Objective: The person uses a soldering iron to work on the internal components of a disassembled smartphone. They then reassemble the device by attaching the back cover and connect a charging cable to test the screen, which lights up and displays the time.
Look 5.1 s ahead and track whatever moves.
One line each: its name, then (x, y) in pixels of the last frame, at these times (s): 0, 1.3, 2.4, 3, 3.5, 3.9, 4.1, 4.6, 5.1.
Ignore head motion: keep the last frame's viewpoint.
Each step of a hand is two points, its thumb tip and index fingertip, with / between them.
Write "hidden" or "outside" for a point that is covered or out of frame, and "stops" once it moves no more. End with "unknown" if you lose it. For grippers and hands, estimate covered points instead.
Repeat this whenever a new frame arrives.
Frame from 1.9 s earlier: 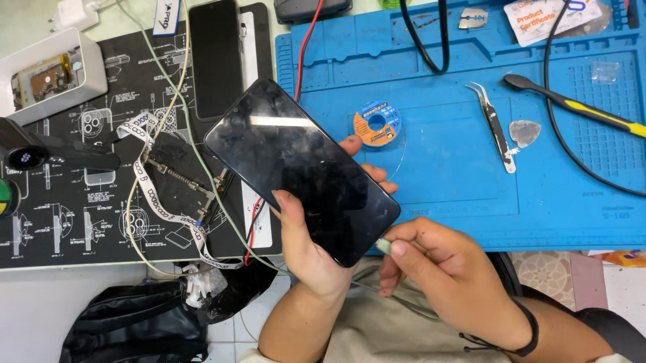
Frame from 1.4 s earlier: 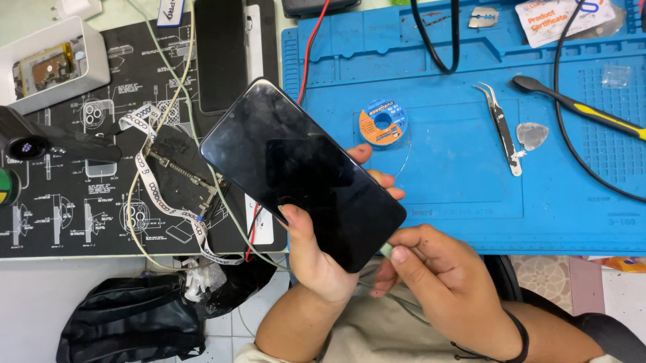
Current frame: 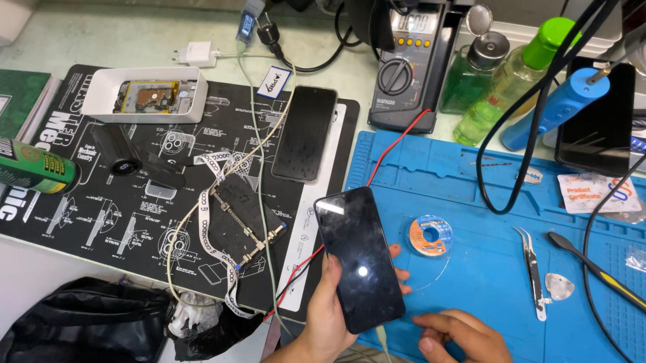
dark blue smartphone: (359, 259) (369, 267) (373, 261) (372, 263) (371, 263) (369, 265) (371, 267) (372, 266) (371, 258)
left hand: (327, 254)/(381, 240) (328, 252)/(392, 255) (378, 281)/(391, 254) (350, 277)/(390, 250) (348, 268)/(384, 244) (344, 267)/(382, 244) (345, 269)/(385, 247) (351, 263)/(387, 247) (335, 254)/(394, 250)
right hand: (423, 340)/(420, 322) (424, 347)/(426, 312) outside/(416, 311) outside/(416, 314) (409, 362)/(417, 310) (410, 359)/(418, 311) (409, 358)/(417, 310) (407, 358)/(419, 305) outside/(417, 310)

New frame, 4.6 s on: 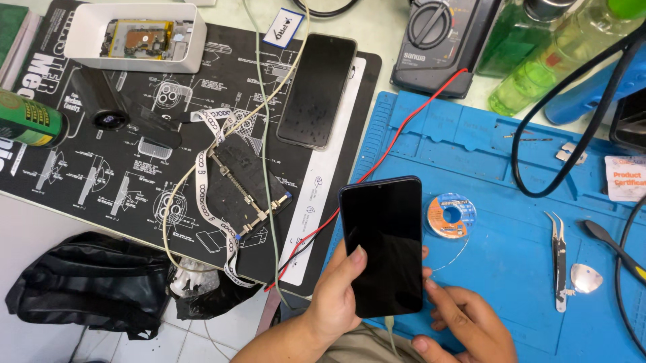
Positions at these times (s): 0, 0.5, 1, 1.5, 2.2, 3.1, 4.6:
dark blue smartphone: (383, 247) (382, 238) (382, 241) (360, 229) (396, 247) (419, 254) (410, 253)
pale green charging cable: (390, 323) (390, 317) (392, 318) (391, 309) (407, 338) (422, 342) (408, 334)
left hand: (360, 244)/(400, 225) (341, 233)/(407, 228) (357, 241)/(399, 223) (323, 232)/(389, 215) (341, 235)/(427, 240) (374, 243)/(426, 235) (355, 236)/(442, 250)
right hand: (413, 336)/(428, 284) (416, 344)/(427, 291) (421, 344)/(431, 301) (389, 334)/(402, 319) (449, 303)/(465, 272) (457, 288)/(472, 260) (427, 312)/(457, 248)

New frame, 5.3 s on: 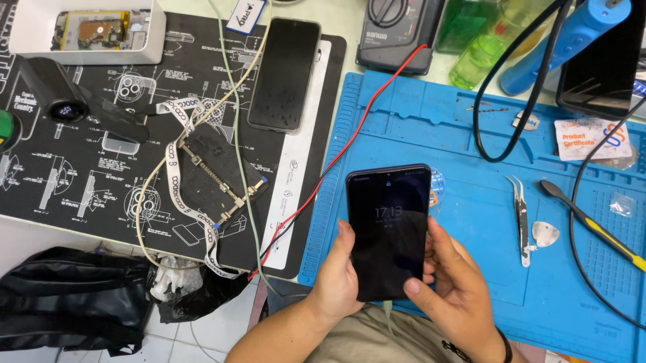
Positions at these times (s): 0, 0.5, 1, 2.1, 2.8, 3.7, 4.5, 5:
dark blue smartphone: (389, 233) (387, 232) (389, 234) (388, 236) (383, 234) (385, 234) (393, 236) (402, 241)
left hand: (336, 218)/(417, 222) (335, 216)/(418, 224) (333, 213)/(420, 220) (330, 216)/(419, 223) (332, 216)/(411, 225) (332, 216)/(417, 222) (348, 222)/(391, 216) (357, 226)/(399, 223)
right hand: (408, 285)/(432, 222) (409, 282)/(431, 220) (409, 283)/(431, 220) (408, 283)/(430, 219) (405, 281)/(426, 221) (407, 288)/(428, 222) (421, 278)/(435, 232) (433, 280)/(444, 235)

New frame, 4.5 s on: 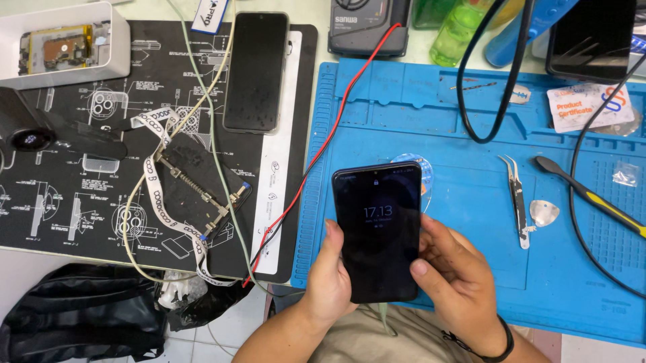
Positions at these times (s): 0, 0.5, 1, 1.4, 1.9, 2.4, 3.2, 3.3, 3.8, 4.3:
dark blue smartphone: (378, 232) (388, 236) (386, 237) (399, 240) (399, 244) (376, 248) (414, 263) (417, 261) (421, 274) (421, 274)
pale green charging cable: (383, 310) (386, 313) (386, 312) (386, 316) (391, 320) (392, 345) (545, 347) stops
left hand: (333, 220)/(379, 207) (343, 222)/(388, 213) (343, 221)/(389, 214) (346, 221)/(419, 227) (349, 228)/(401, 223) (345, 244)/(386, 231) (378, 285)/(354, 218) (379, 295)/(354, 215) (377, 279)/(348, 239) (372, 275)/(346, 242)
right hand: (416, 267)/(426, 219) (428, 269)/(436, 221) (432, 266)/(433, 223) (439, 272)/(456, 213) (422, 286)/(448, 216) (383, 318)/(414, 236) (455, 301)/(434, 224) (454, 304)/(432, 226) (368, 217)/(361, 210) (394, 127)/(394, 120)

